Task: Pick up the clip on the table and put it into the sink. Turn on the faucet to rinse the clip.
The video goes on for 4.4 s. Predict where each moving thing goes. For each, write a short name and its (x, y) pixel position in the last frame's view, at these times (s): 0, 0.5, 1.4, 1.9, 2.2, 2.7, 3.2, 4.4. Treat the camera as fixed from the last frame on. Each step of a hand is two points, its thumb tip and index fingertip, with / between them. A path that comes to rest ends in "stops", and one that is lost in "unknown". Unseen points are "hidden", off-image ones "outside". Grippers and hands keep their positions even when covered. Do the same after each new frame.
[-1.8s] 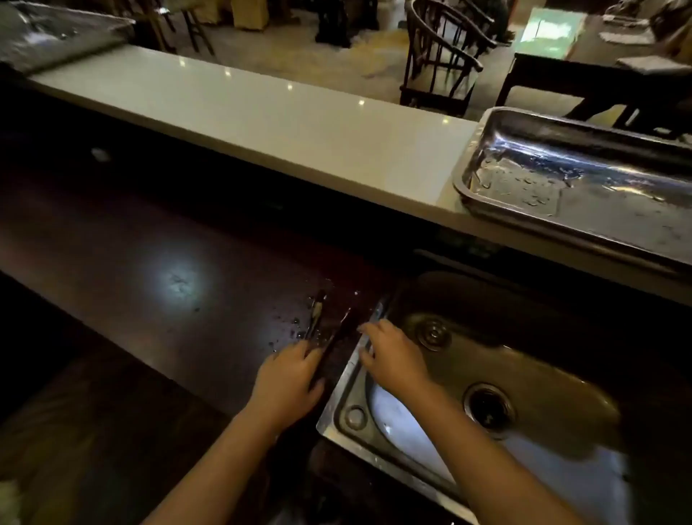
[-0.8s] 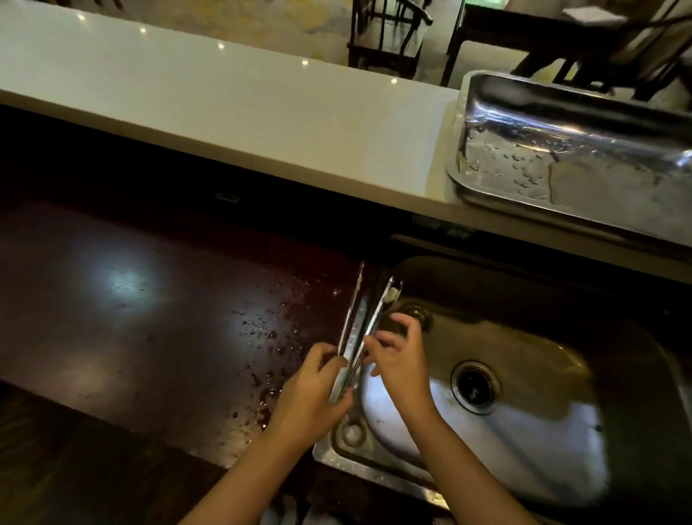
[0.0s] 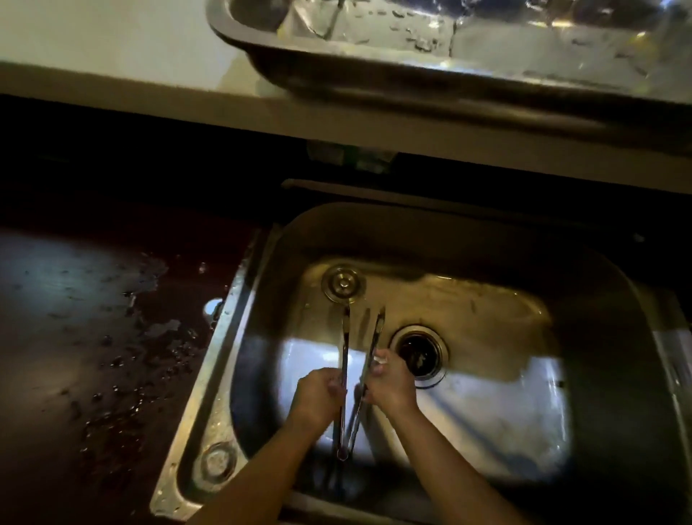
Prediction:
metal tongs (clip): (356, 381) (364, 385) (382, 403) (382, 403) (382, 403) (365, 384) (369, 386) (522, 418)
left hand: (335, 383)/(349, 387) (353, 388)/(348, 370) (487, 485)/(481, 429) (484, 487)/(477, 431) (473, 477)/(466, 433) (362, 402)/(362, 366) (355, 401)/(367, 374) (507, 419)/(505, 440)
right hand: (370, 372)/(363, 355) (381, 382)/(383, 363) outside (640, 510)/outside (537, 471)/(534, 444) (367, 390)/(370, 379) (380, 374)/(378, 371) (522, 421)/(506, 368)

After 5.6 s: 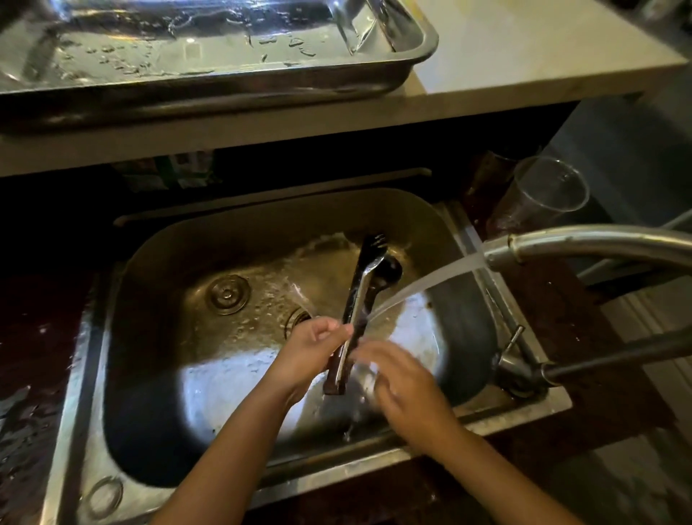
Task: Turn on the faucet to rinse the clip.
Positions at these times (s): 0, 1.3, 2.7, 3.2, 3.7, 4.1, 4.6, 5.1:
metal tongs (clip): (356, 314) (370, 339) (342, 332) (374, 297) (359, 326) (365, 340) (359, 357) (353, 345)
left hand: (351, 325)/(353, 335) (355, 357)/(367, 367) (315, 348)/(327, 359) (355, 314)/(365, 323) (352, 333)/(382, 326) (373, 369)/(368, 349) (353, 388)/(361, 377) (349, 378)/(356, 359)
right hand: (371, 374)/(345, 353) (401, 363)/(381, 336) (370, 357)/(343, 332) (389, 344)/(364, 316) (376, 298)/(354, 299) (355, 317)/(355, 313) (379, 283)/(386, 290) (387, 259)/(385, 278)

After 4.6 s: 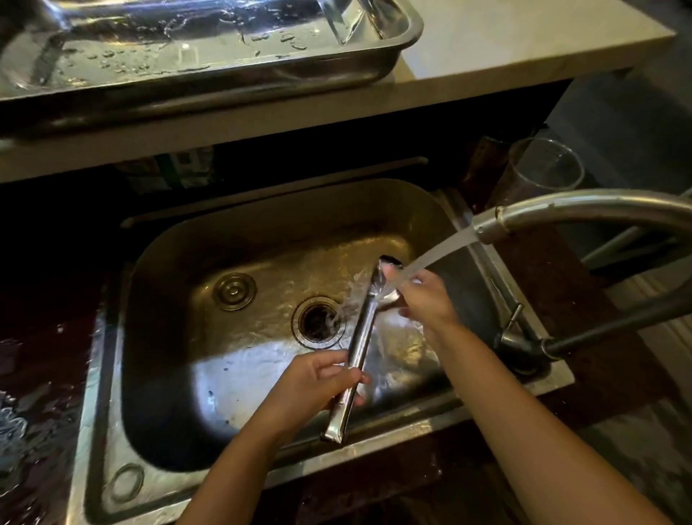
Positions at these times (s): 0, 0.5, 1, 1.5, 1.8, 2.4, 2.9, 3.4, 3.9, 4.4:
metal tongs (clip): (363, 341) (356, 330) (369, 325) (364, 343) (359, 348) (389, 300) (368, 306) (379, 296) (367, 313) (373, 303)
left hand: (359, 371)/(366, 361) (355, 362)/(361, 343) (350, 364)/(355, 325) (358, 347)/(371, 361) (349, 360)/(362, 371) (348, 346)/(354, 355) (365, 321)/(374, 324) (360, 328)/(365, 297) (390, 294)/(399, 302) (373, 306)/(388, 306)
right hand: (380, 270)/(387, 277) (387, 246)/(386, 265) (389, 281)/(394, 282) (390, 248)/(396, 264) (385, 269)/(386, 276) (439, 230)/(431, 235) (425, 229)/(406, 238) (409, 249)/(412, 266) (403, 271)/(406, 259) (415, 258)/(416, 245)

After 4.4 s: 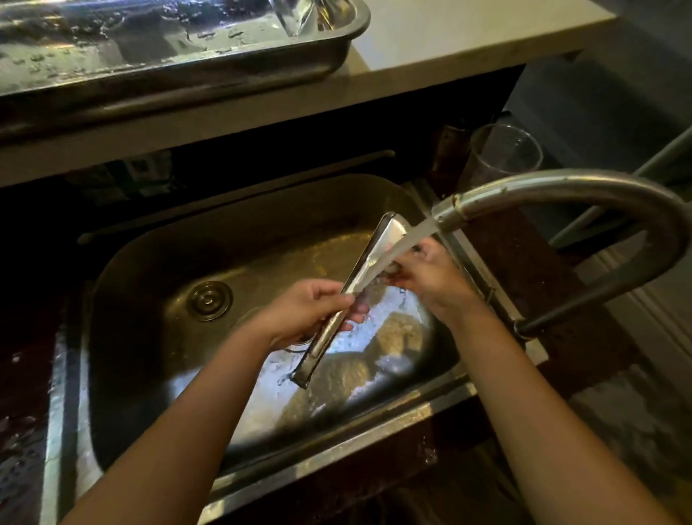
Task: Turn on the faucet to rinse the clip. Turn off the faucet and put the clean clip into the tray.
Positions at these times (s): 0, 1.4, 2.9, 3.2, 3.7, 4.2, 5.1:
metal tongs (clip): (348, 300) (347, 279) (230, 385) (225, 388) (144, 295) outside (126, 18)
left hand: (349, 303)/(363, 302) (350, 305)/(370, 307) (219, 384)/(220, 396) (211, 381)/(212, 372) (120, 336)/(118, 285) outside (122, 43)/(122, 22)
right hand: (386, 251)/(386, 239) (425, 328)/(430, 301) (231, 371)/(239, 381) (223, 388)/(232, 371) (174, 339)/(153, 283) outside (151, 34)/(154, 25)

